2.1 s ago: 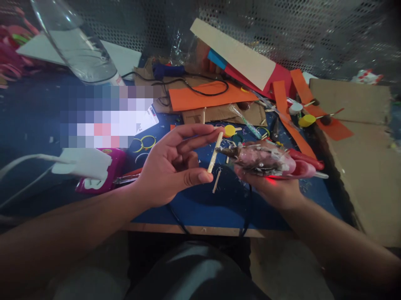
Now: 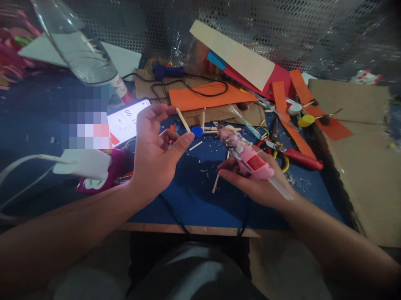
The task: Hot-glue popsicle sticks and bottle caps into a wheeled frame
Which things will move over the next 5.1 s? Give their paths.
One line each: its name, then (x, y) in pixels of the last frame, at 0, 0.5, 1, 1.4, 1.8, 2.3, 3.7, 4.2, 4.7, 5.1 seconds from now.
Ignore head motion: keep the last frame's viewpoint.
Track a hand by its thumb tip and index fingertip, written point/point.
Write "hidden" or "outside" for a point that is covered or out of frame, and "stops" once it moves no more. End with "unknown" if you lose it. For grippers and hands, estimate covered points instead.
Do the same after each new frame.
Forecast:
pink hot glue gun: (247, 156) (224, 169) (289, 147) (317, 154) (322, 163) (314, 164) (307, 164) (314, 170) (314, 170) (312, 167)
short wooden stick: (184, 121) (169, 110) (184, 116) (224, 164) (225, 165) (226, 166) (224, 167) (225, 171) stops
short wooden stick: (216, 182) (214, 184) (228, 163) (236, 162) (235, 166) (230, 166) (230, 167) stops
left hand: (199, 134)/(172, 112) (187, 125)/(153, 91) (197, 132)/(174, 113) (226, 188)/(213, 156) (229, 190)/(212, 158) (230, 189)/(214, 159) (227, 189)/(224, 184) (227, 189)/(230, 185) (223, 186)/(233, 187) (226, 192)/(231, 190)
right hand: (218, 171)/(226, 165) (207, 196)/(227, 175) (221, 178)/(242, 156) (226, 183)/(239, 150) (234, 187)/(232, 150) (225, 184)/(242, 163) (222, 187)/(231, 159) (219, 191)/(224, 158) (214, 192)/(227, 162) (223, 190)/(231, 165)

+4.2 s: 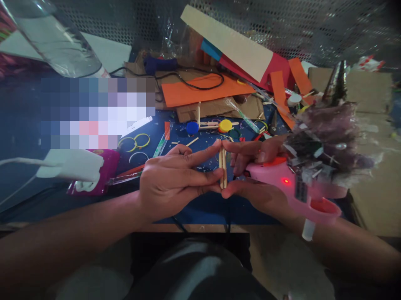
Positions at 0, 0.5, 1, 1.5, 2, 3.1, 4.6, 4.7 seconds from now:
pink hot glue gun: (316, 165) (316, 165) (315, 162) (306, 157) (329, 179) (319, 174) (289, 155) (289, 155)
short wooden stick: (221, 168) (222, 169) (221, 168) (218, 157) (222, 166) (215, 166) (222, 174) (221, 173)
short wooden stick: (225, 168) (225, 169) (224, 167) (222, 157) (225, 167) (219, 166) (225, 173) (224, 173)
left hand: (223, 188)/(226, 184) (219, 184)/(229, 185) (223, 191)/(228, 189) (221, 180)/(216, 157) (227, 186)/(214, 167) (222, 193)/(208, 158) (228, 198)/(223, 175) (228, 200)/(224, 173)
right hand: (215, 191)/(220, 155) (210, 192)/(223, 159) (219, 189)/(227, 162) (219, 171)/(248, 165) (224, 171)/(230, 172) (228, 171)/(246, 171) (214, 173)/(245, 167) (223, 169)/(241, 169)

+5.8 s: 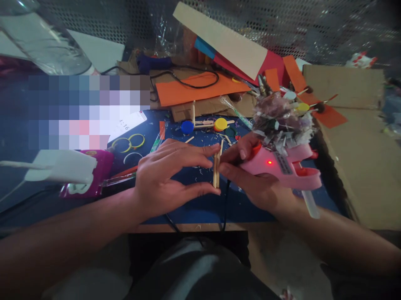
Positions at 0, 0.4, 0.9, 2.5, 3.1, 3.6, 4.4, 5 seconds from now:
pink hot glue gun: (283, 144) (281, 143) (280, 143) hidden (259, 149) (261, 146) (265, 147) (263, 144)
short wooden stick: (215, 171) (215, 169) (215, 169) (211, 165) (209, 164) (210, 163) (211, 162) (207, 159)
short wooden stick: (218, 170) (218, 168) (218, 168) (214, 161) (212, 164) (213, 158) (215, 157) (218, 156)
left hand: (221, 188)/(215, 169) (220, 185)/(214, 170) (221, 188)/(215, 169) (222, 191)/(208, 160) (220, 187)/(208, 161) (221, 185)/(207, 160) (220, 186)/(207, 156) (220, 183)/(203, 154)

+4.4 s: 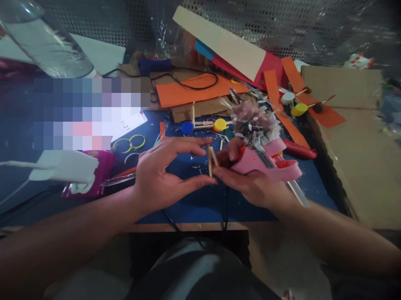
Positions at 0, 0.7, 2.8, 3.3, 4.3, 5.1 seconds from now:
pink hot glue gun: (262, 147) (260, 144) (258, 144) (261, 143) (266, 135) (256, 144)
short wooden stick: (210, 162) (207, 159) (211, 164) (212, 164) (205, 148) (201, 147)
short wooden stick: (214, 157) (216, 156) (218, 155) (223, 154) (231, 143) (192, 182)
left hand: (219, 186)/(206, 156) (219, 182)/(202, 154) (220, 188)/(207, 162) (219, 187)/(207, 164) (199, 153)/(204, 144) (197, 144)/(196, 158)
right hand: (206, 170)/(232, 161) (205, 176)/(230, 160) (207, 172)/(224, 160) (209, 170)/(231, 161) (214, 152)/(235, 154) (221, 151)/(227, 158)

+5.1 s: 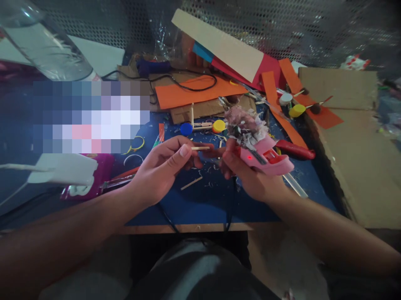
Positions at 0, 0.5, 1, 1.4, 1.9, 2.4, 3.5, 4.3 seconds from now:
pink hot glue gun: (254, 145) (259, 136) (252, 153) (243, 153) (242, 159) hidden (255, 147) (268, 146)
short wooden stick: (200, 148) (203, 150) (212, 161) (214, 172) (214, 173) (209, 175) (213, 179) (208, 167)
left hand: (196, 146)/(195, 160) (200, 154)/(195, 157) (208, 163)/(203, 171) (217, 182)/(205, 183) (213, 181)/(195, 184) (204, 185)/(199, 181) (215, 195)/(205, 183) (198, 170)/(201, 172)
right hand: (220, 153)/(226, 159) (223, 151)/(227, 153) (204, 173)/(207, 156) (204, 177)/(211, 175) (212, 176)/(217, 183) unknown

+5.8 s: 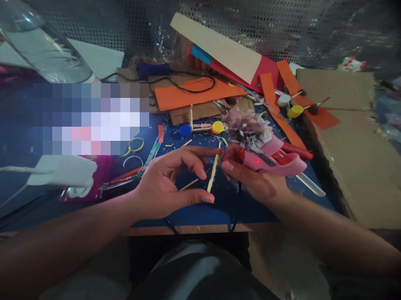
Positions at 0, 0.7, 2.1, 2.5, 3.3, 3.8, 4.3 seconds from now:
pink hot glue gun: (261, 146) (252, 151) hidden (246, 152) (244, 149) (248, 151) (239, 155)
left hand: (216, 204)/(203, 181) (220, 200)/(205, 182) (219, 193)/(203, 181) (221, 195)/(206, 184) (219, 191)/(204, 182) (217, 188)/(201, 179) (217, 186)/(203, 183)
right hand: (215, 161)/(223, 168) (216, 168)/(229, 178) unknown

